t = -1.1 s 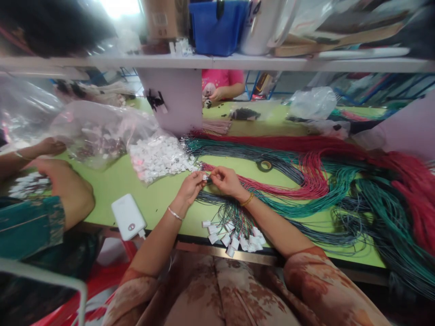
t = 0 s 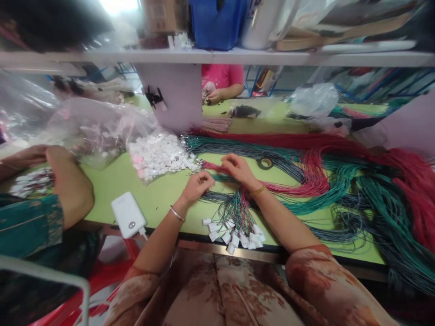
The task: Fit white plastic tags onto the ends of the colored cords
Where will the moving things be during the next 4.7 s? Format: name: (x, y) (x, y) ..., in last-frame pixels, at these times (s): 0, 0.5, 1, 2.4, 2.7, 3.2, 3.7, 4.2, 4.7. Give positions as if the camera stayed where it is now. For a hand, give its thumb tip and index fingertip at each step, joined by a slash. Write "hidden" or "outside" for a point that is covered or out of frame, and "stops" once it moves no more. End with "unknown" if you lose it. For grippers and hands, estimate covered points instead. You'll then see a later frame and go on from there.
white plastic tag: hidden hidden (200, 171) (197, 162) (200, 166) (210, 175) (216, 179) (211, 182) (210, 180)
bunch of cords with white tags: (235, 229) (238, 226) (276, 222) (246, 232) stops
bundle of red cords: (282, 190) (284, 186) (299, 187) (292, 195) stops
bundle of green cords: (301, 207) (313, 203) (334, 200) (313, 210) stops
bundle of black cords: (315, 235) (272, 202) (290, 192) (318, 228) stops
left hand: (216, 183)/(212, 186) (237, 203)/(234, 195) (265, 205)/(264, 194) (199, 164)/(199, 160) (201, 165)/(199, 164) (211, 173)/(211, 172) (218, 175)/(216, 175) (215, 178)/(212, 180) (212, 177)/(211, 178)
right hand: (221, 165)/(220, 166) (265, 211)/(266, 185) (298, 196)/(291, 187) (223, 191)/(223, 194) (224, 185)/(226, 188) (219, 180)/(222, 181) (220, 180)/(222, 183) (222, 175)/(222, 177) (229, 174)/(229, 174)

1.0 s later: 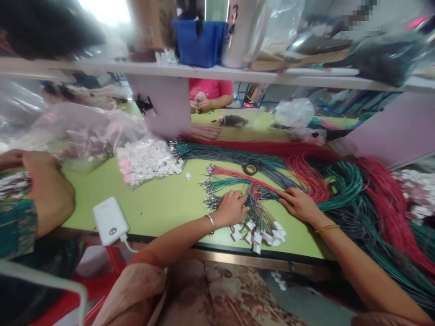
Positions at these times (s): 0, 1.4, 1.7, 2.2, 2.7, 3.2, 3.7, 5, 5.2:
white plastic tag: (188, 176) (185, 167) (187, 171) (196, 180) (201, 183) (197, 186) (196, 185) (201, 183) (201, 187)
bunch of cords with white tags: (258, 226) (226, 235) stops
bundle of red cords: (281, 192) (271, 200) stops
bundle of green cords: (309, 205) (290, 214) stops
bundle of black cords: (272, 197) (292, 230) stops
left hand: (249, 210)/(248, 199) (187, 169)/(187, 166) (188, 170)/(187, 169) (197, 178)/(197, 177) (203, 180)/(202, 180) (201, 183)/(199, 185) (199, 182)/(198, 183) (203, 181)/(201, 182) (204, 183)/(201, 183)
right hand: (280, 201)/(274, 193) (210, 196)/(210, 199) (210, 190)/(211, 193) (205, 185)/(207, 186) (206, 185)/(208, 187) (209, 180)/(209, 182) (216, 180)/(216, 179) (206, 187)/(207, 189) (206, 186)/(208, 189)

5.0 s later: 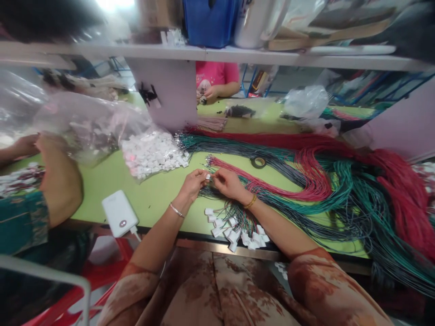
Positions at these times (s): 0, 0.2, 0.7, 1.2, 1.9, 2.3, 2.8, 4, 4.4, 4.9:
left hand: (210, 175)/(207, 175) (211, 176)/(208, 177) (208, 174)/(205, 174) (208, 173)/(208, 174) (212, 175)/(212, 176) (220, 182)/(220, 181) (212, 177)/(214, 177) (205, 173)/(204, 172) (209, 176)/(205, 178) (206, 177)/(203, 179)
right hand: (213, 180)/(214, 182) (213, 179)/(215, 182) (213, 163)/(214, 165) (216, 176)/(218, 178) (214, 178)/(217, 181) (216, 175)/(219, 180) (211, 190)/(211, 192) (211, 180)/(213, 183) (209, 181)/(212, 185) (220, 175)/(219, 177)

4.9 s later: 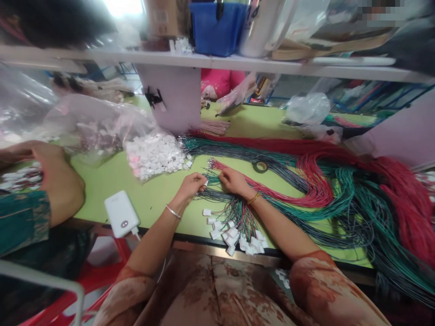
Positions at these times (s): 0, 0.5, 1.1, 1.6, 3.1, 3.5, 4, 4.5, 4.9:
right hand: (222, 178)/(221, 180) (224, 173)/(223, 173) (212, 171)/(213, 173) (218, 181)/(219, 183) (226, 163)/(226, 166) (215, 174)/(217, 176) (220, 182)/(221, 183) (217, 183)/(218, 185) (217, 186)/(219, 187)

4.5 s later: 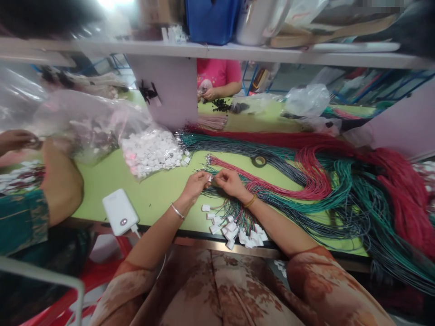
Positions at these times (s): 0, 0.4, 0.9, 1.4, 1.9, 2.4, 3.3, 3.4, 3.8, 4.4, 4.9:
white plastic tag: hidden hidden hidden hidden hidden hidden hidden hidden (189, 160) (206, 176) (207, 176)
left hand: (213, 176)/(212, 177) (210, 176)/(211, 174) (210, 174)/(211, 174) (213, 175)/(212, 176) (212, 175)/(211, 176) (214, 177)/(213, 179) (186, 165)/(186, 163) (186, 167)/(186, 165) (196, 161)/(193, 160) (207, 172)/(206, 172) (212, 174)/(210, 174)
right hand: (216, 179)/(217, 181) (216, 181)/(218, 183) (220, 179)/(220, 180) (215, 179)/(219, 182) (215, 180)/(218, 183) (215, 181)/(218, 184) (213, 187)/(213, 189) (213, 185)/(214, 188) stops

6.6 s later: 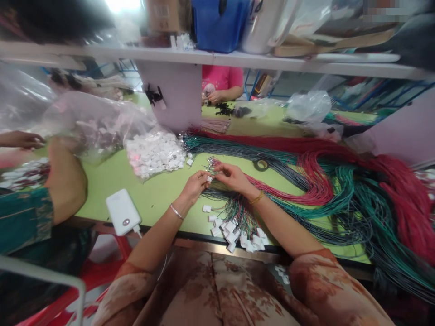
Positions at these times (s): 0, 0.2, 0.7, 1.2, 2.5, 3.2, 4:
left hand: (211, 176)/(210, 177) (211, 176)/(210, 177) (212, 177)/(210, 177) (215, 178)/(213, 180) (213, 176)/(212, 177) (215, 178)/(213, 179) (252, 246)/(248, 239)
right hand: (215, 176)/(216, 175) (219, 178)/(221, 178) (220, 179)/(221, 183) (217, 183)/(219, 187) (220, 174)/(221, 176) (219, 181)/(219, 183) (217, 187)/(219, 188)

